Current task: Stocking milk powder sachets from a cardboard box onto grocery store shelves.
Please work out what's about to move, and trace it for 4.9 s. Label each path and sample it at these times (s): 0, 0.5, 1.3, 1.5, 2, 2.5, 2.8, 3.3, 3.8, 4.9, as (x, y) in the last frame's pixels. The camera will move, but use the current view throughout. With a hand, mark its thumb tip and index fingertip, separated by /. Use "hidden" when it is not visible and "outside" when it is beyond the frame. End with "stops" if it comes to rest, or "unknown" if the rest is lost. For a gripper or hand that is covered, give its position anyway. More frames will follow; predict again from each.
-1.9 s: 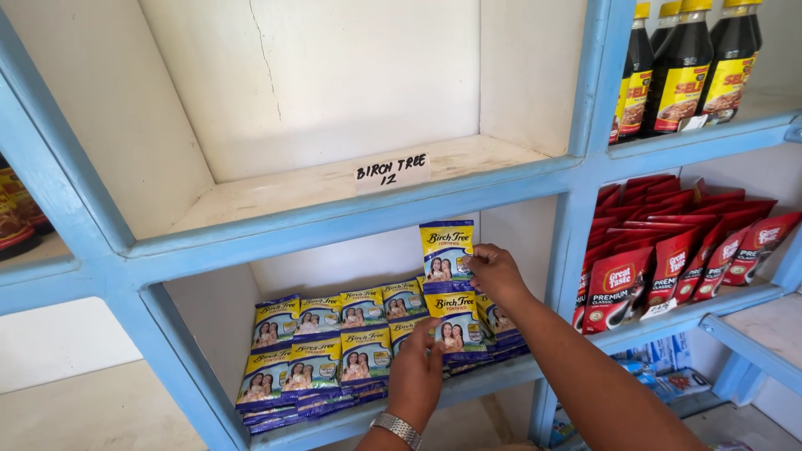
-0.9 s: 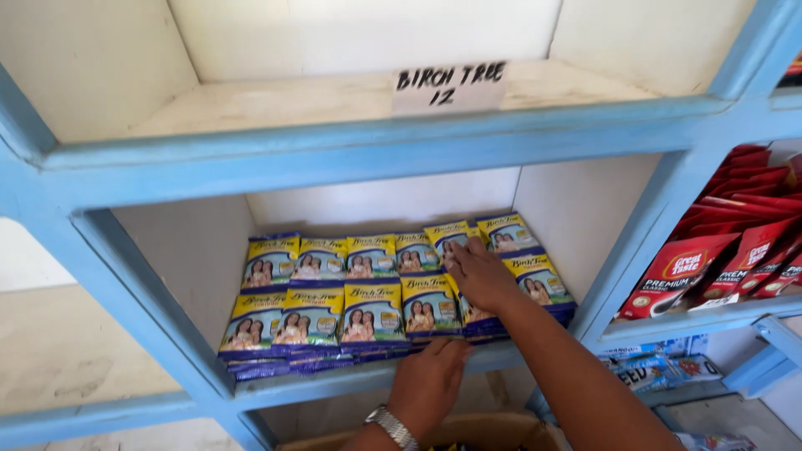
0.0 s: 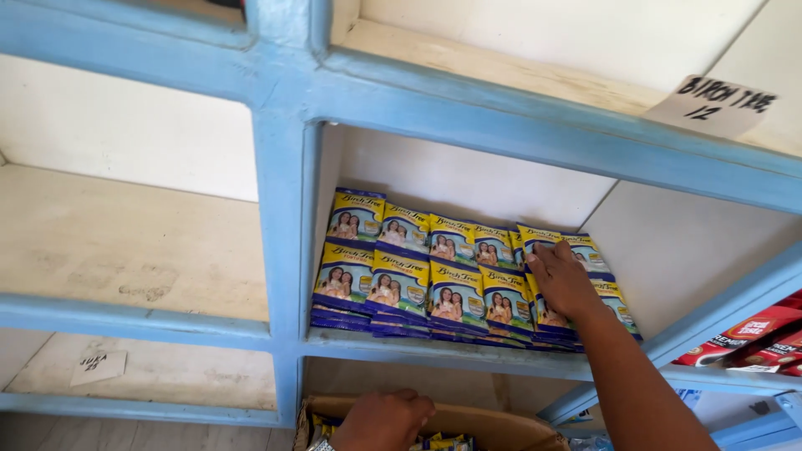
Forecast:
yellow Birch Tree twin milk sachet: hidden hidden hidden outside (521, 445) outside outside outside outside outside
left hand: (423, 426)/(427, 415) (415, 432)/(424, 422) (411, 437)/(423, 422) (414, 435)/(421, 426) outside/(456, 450) outside/(467, 447) outside/(473, 437) outside/(466, 450) outside (481, 443)/(487, 445)
right hand: (532, 258)/(539, 246) (536, 260)/(542, 248) outside/(431, 443) outside outside/(533, 432) outside outside/(517, 436) outside/(511, 424) outside/(515, 430) (595, 441)/(560, 427)

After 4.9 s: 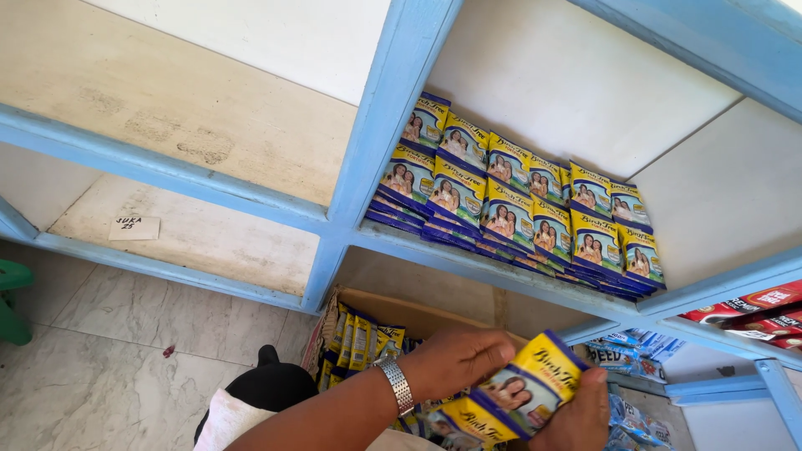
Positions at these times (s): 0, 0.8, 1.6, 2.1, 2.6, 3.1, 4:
yellow Birch Tree twin milk sachet: (500, 411) (525, 370) (543, 343) (576, 229) (578, 219) (568, 223) (547, 231)
left hand: (510, 353)/(510, 357) (502, 356)/(493, 355) (473, 364)/(474, 338) (497, 270)/(508, 227) (530, 263)/(537, 238) (526, 267)/(531, 243) (500, 269)/(508, 250)
right hand: (602, 373)/(568, 357) (557, 369)/(555, 349) (583, 356)/(581, 346) (606, 224)/(597, 223) (588, 199)/(587, 207) (574, 202)/(579, 211) (562, 208)/(561, 202)

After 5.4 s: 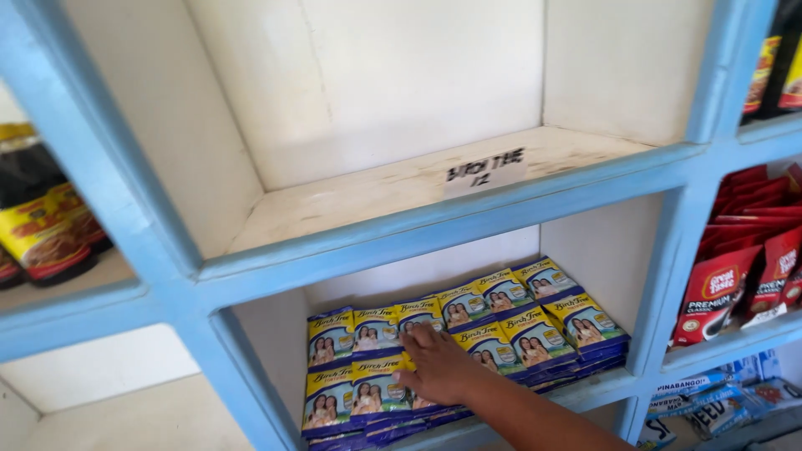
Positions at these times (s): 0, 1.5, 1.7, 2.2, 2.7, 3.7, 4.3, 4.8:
right hand: (398, 375)/(404, 336) (442, 322)/(449, 295) (439, 309)/(443, 288) outside outside outside outside outside

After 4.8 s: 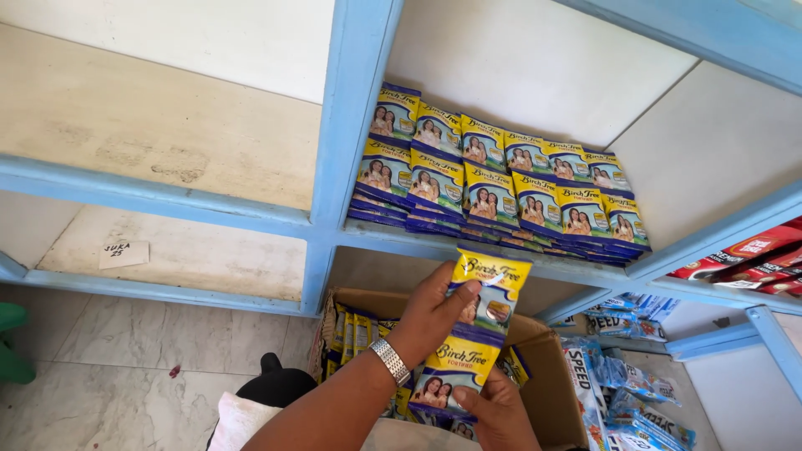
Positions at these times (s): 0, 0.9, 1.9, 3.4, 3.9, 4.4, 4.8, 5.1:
yellow Birch Tree twin milk sachet: (474, 336) (480, 337) (463, 341) (458, 176) (437, 138) (439, 150) (446, 161) (444, 160)
left hand: (477, 283)/(481, 277) (487, 292)/(485, 289) (466, 269)/(469, 285) (418, 225)/(413, 196) (406, 178)/(409, 160) (420, 181)/(419, 165) (425, 182)/(425, 166) (434, 203)/(437, 187)
right hand: (457, 387)/(455, 357) (509, 301)/(504, 284) (487, 321)/(482, 301) (512, 145)/(505, 150) (470, 109)/(472, 120) (466, 124)/(466, 133) (426, 132)/(432, 111) (419, 137)/(427, 111)

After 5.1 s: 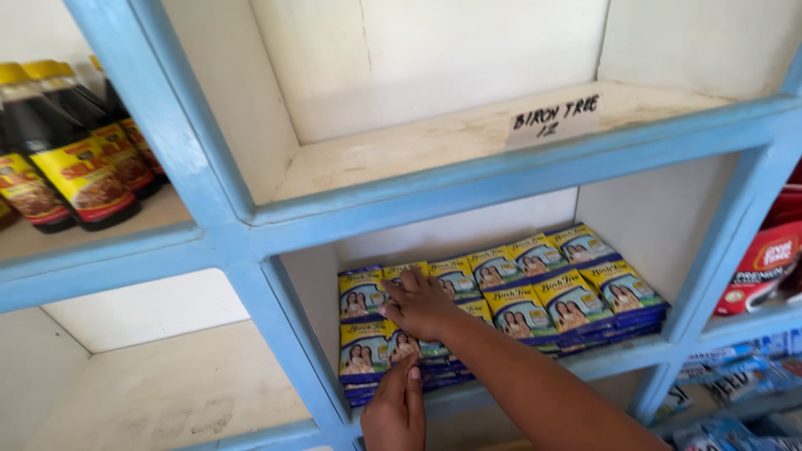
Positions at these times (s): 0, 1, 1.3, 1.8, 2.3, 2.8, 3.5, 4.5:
yellow Birch Tree twin milk sachet: (412, 316) (426, 296) stops
left hand: (412, 369)/(410, 351) outside/(498, 443) outside outside outside outside/(545, 448) outside/(533, 449) (525, 447)/outside
right hand: (381, 308)/(384, 279) outside outside outside outside/(591, 433) outside outside (577, 447)/outside

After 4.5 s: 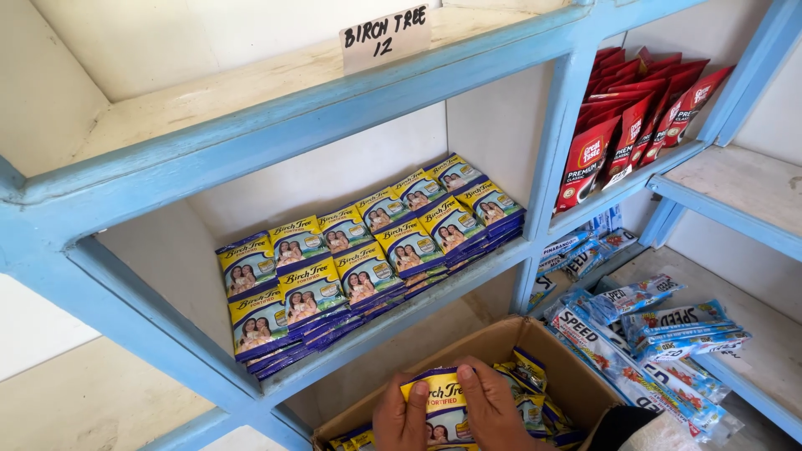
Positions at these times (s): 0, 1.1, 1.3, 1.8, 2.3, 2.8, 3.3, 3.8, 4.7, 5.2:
yellow Birch Tree twin milk sachet: (449, 438) (448, 427) (439, 421) (451, 372) (450, 357) (443, 338) (352, 288) (270, 266) (259, 266) (263, 282)
left hand: (421, 382)/(423, 388) (408, 376)/(431, 379) (394, 371)/(417, 375) (426, 379)/(436, 370) (423, 373)/(432, 372) (414, 369)/(421, 366) (348, 362)/(326, 333) (272, 335)/(259, 336) (277, 328)/(273, 318) (292, 337)/(282, 321)
right hand: (464, 368)/(450, 380) (467, 367)/(450, 375) (459, 366)/(446, 362) (469, 339)/(457, 330) (479, 322)/(465, 313) (486, 291)/(471, 289) (383, 250)/(381, 261) (290, 220)/(286, 228) (270, 225)/(270, 230) (233, 270)/(228, 260)

